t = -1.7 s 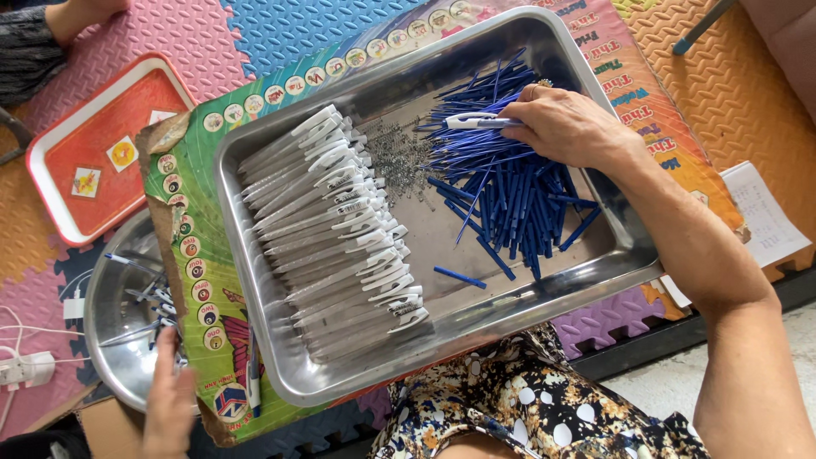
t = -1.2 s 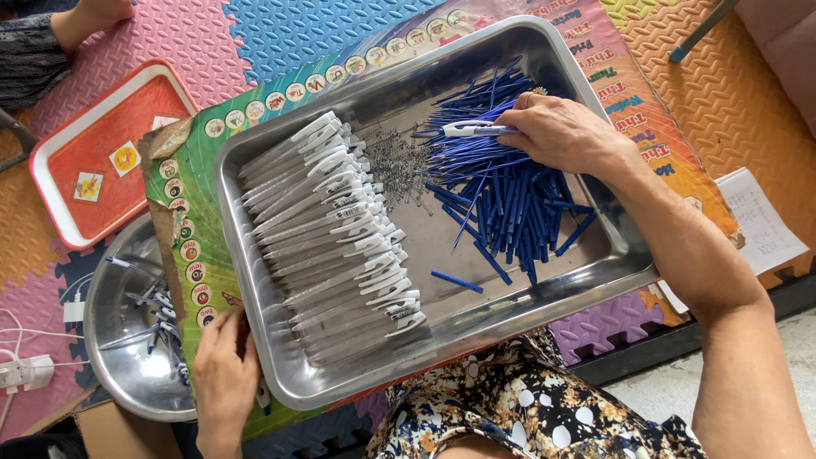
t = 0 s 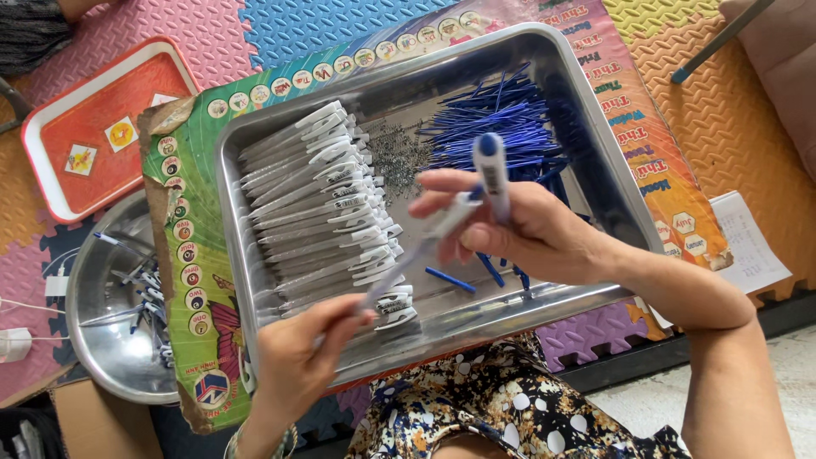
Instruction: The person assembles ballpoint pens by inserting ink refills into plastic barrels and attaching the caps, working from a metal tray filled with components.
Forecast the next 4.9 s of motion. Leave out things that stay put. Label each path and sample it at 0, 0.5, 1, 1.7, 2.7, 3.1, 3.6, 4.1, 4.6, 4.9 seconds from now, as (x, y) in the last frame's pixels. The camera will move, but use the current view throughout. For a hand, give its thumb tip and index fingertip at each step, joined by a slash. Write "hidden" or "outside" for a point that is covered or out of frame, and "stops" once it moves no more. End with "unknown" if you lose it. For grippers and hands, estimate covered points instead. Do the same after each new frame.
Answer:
white and blue ballpoint pen: (495, 185) (495, 161) (567, 148) (550, 171) (570, 180) (520, 111) (661, 56) (553, 103) (623, 53) (607, 52)
clear pen barrel with white clip: (411, 258) (441, 240) (428, 211) (429, 213) (436, 250) (438, 260) (429, 245) (418, 230) (360, 213) (358, 209)
blue ink refill with plunger: hidden hidden hidden hidden hidden (466, 203) (533, 153) (493, 165) (546, 96) (541, 98)
left hand: (360, 323)/(356, 298) (446, 268)/(445, 229) (427, 226)/(436, 182) (432, 231)/(433, 196) (439, 254)/(449, 207) (442, 269)/(454, 219) (427, 253)/(444, 221) (414, 241)/(430, 207) (393, 200)/(397, 213) (388, 197)/(397, 210)
right hand: (468, 234)/(427, 181) (467, 198)/(457, 210) (462, 188)/(475, 172) (446, 207)/(464, 191) (483, 175)/(457, 163) (478, 162)/(475, 182) (612, 76)/(601, 100) (527, 142)/(508, 136) (583, 66)/(573, 77) (568, 75)/(557, 84)

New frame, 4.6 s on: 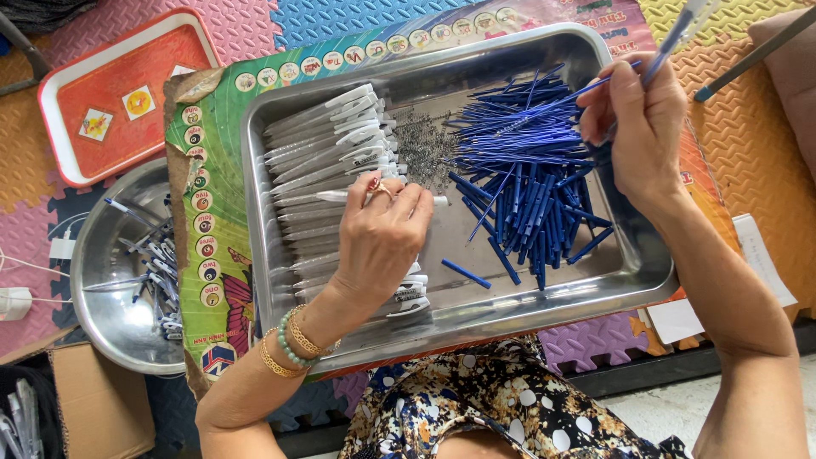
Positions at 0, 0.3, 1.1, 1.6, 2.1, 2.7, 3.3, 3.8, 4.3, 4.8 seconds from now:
white and blue ballpoint pen: (663, 57) (646, 55) (621, 77) (617, 63) (571, 75) (550, 97) (548, 98) (568, 80) (442, 207) (509, 119)
clear pen barrel with white clip: (380, 198) (381, 193) (354, 289) (368, 298) stops
clear pen barrel with white clip: hidden hidden hidden hidden hidden (256, 332) (256, 332) (230, 311) (360, 206) (396, 178)
blue ink refill with plunger: (580, 94) (574, 96) (548, 128) (527, 133) hidden hidden hidden hidden hidden hidden
left hand: (417, 185)/(420, 198) (414, 181)/(421, 194) (377, 300)/(381, 270) (451, 206)/(452, 200) (403, 170)/(413, 172) (265, 271)/(259, 245) (260, 253)/(249, 236) (203, 259)/(202, 240) (273, 175)/(266, 173) (315, 191)/(309, 181)
right hand: (621, 67)/(609, 78) (605, 75)/(592, 84) (580, 100)/(564, 118) (576, 95)/(559, 109) (556, 100)/(557, 94) (558, 117)/(559, 97) (556, 114)/(557, 96) (562, 108)/(562, 112) (453, 229)/(423, 207) (489, 176)/(473, 164)

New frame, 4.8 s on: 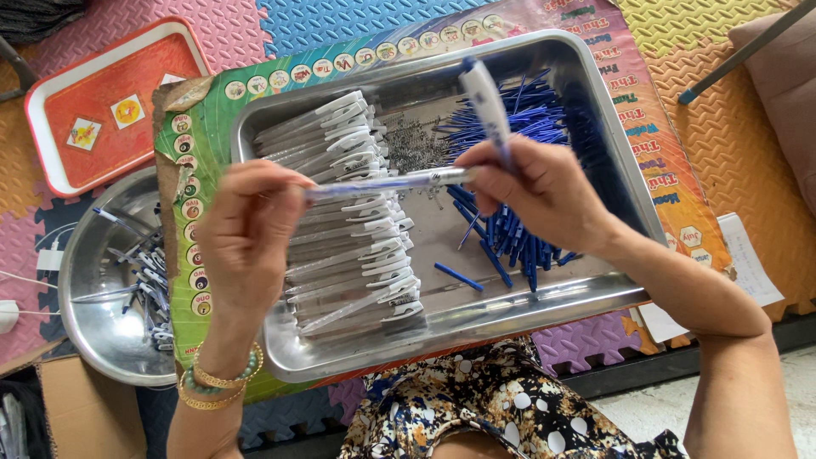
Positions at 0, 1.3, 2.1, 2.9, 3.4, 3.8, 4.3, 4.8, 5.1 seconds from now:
white and blue ballpoint pen: (493, 125) (554, 147) (538, 175) (483, 272) (543, 167) (530, 195) (557, 153) (584, 66) (595, 99)
clear pen barrel with white clip: (383, 185) (424, 207) (426, 205) (421, 202) (421, 205) (423, 204) (426, 230) (432, 274) (420, 278)
left hand: (302, 199)/(296, 189) (432, 211)/(442, 175) (438, 205)/(438, 175) (436, 202)/(436, 174) (431, 209)/(438, 178) (435, 207)/(436, 175) (437, 231)/(450, 190) (440, 276)/(466, 202) (431, 278)/(462, 208)
right hand: (475, 181)/(460, 170) (463, 181)/(471, 171) (444, 187)/(455, 179) (440, 220)/(442, 223) (451, 184)/(464, 176) (437, 195)/(448, 192) (492, 151)/(484, 150) (543, 98)/(532, 126) (580, 129)/(576, 154)

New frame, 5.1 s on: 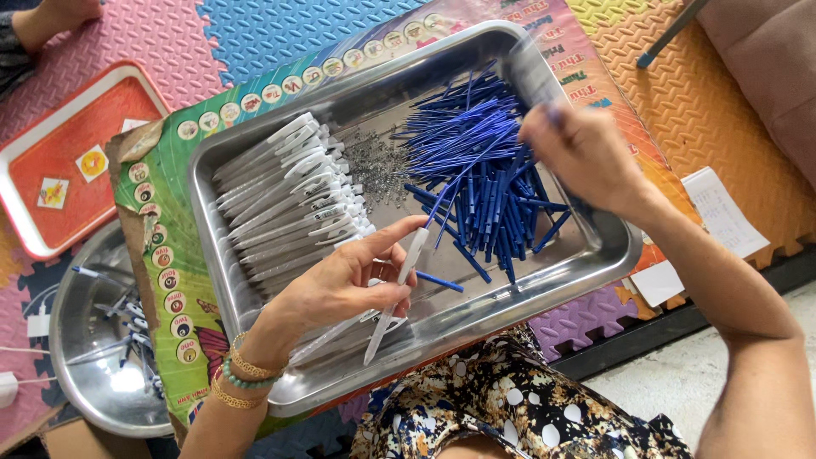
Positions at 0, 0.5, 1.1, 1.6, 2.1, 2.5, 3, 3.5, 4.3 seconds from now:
white and blue ballpoint pen: (542, 89) (439, 202) (517, 58) (444, 134) (435, 121) (428, 125) (406, 160) (411, 151) (420, 143)
clear pen barrel with white clip: (396, 296) (396, 295) (369, 256) (355, 208) (339, 181) (291, 167) (319, 278) (322, 268) hidden
left hand: (408, 294)/(429, 218) (406, 296)/(428, 222) (380, 254)/(395, 196) (368, 196)/(377, 191) (379, 161)/(387, 166) (346, 156)/(349, 162) (320, 280)/(324, 267) (310, 274)/(325, 265) (235, 291)/(219, 262)
right hand: (533, 121)/(534, 146) (439, 225)/(430, 205) (489, 62)/(498, 92) (449, 138)/(435, 117) (422, 152)/(406, 149) (412, 175)/(395, 178) (405, 187)/(398, 184) (414, 173)/(400, 167) (419, 164)/(405, 163)

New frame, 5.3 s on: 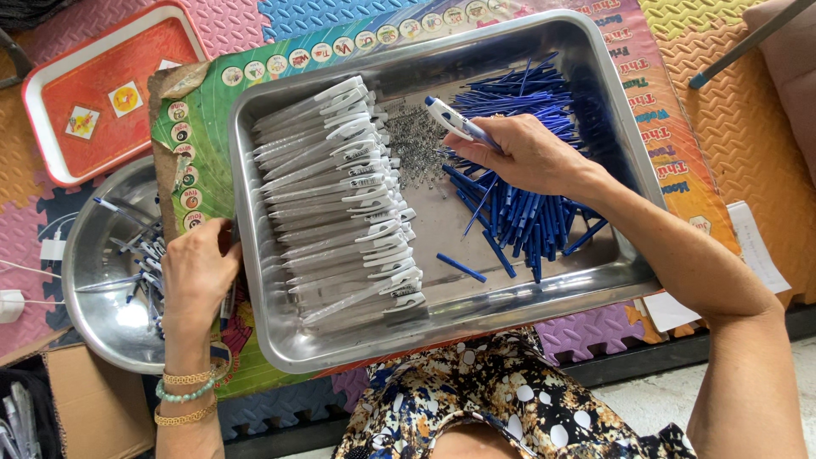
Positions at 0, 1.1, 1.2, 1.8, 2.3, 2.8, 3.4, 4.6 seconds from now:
white and blue ballpoint pen: (468, 130) (465, 135) (458, 144) (495, 104) (541, 78) (558, 119) (561, 165) (573, 130)
clear pen barrel with white clip: (227, 287) (152, 260) (169, 237) (413, 218) (442, 202) (433, 185) (434, 194) (444, 296)
left hand: (238, 244)/(231, 228) (161, 253)/(150, 240) (190, 232)/(161, 224) (415, 232)/(416, 231) (451, 214)/(462, 167) (438, 193)/(452, 160) (445, 200)/(444, 162) (450, 308)/(453, 261)
right hand: (471, 149)/(459, 147) (455, 161)/(449, 158) (448, 176)/(428, 162) (468, 139)/(443, 131) (497, 116)/(471, 113) (454, 163)/(462, 149) (444, 183)/(449, 174) (523, 165)/(518, 188)

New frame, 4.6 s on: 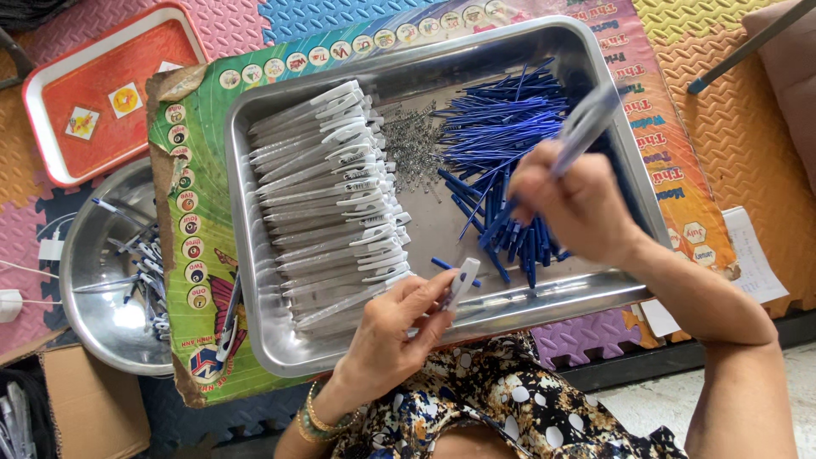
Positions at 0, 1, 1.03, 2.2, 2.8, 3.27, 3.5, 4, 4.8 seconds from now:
white and blue ballpoint pen: (574, 140) (515, 206) (510, 202) (572, 114) (511, 120) (567, 88) (570, 101) (597, 111) (626, 181)
clear pen barrel with white clip: (444, 303) (468, 295) (466, 294) (368, 208) (378, 178) (399, 152) (358, 178) (331, 239) (331, 239)
white and blue ballpoint pen: (232, 316) (232, 316) (232, 316) (232, 316) (232, 316) (232, 316) (232, 316) (232, 316) (206, 277)
blue ink refill: hidden hidden hidden (490, 177) (452, 163) (506, 126) hidden hidden hidden
left hand: (449, 316)/(452, 269) (469, 307)/(469, 267) (466, 305)/(465, 266) (339, 223)/(356, 199) (370, 203)/(367, 171) (389, 160)/(385, 149) (351, 200)/(346, 190) (224, 251)/(210, 221) (218, 287)/(206, 278)
right hand: (523, 175)/(518, 197) (492, 252)/(480, 253) (491, 248)/(476, 250) (557, 177)/(538, 169) (501, 150)/(491, 143) (555, 121)/(546, 111) (563, 124)/(562, 116) (573, 132)/(564, 126) (616, 188)/(575, 200)

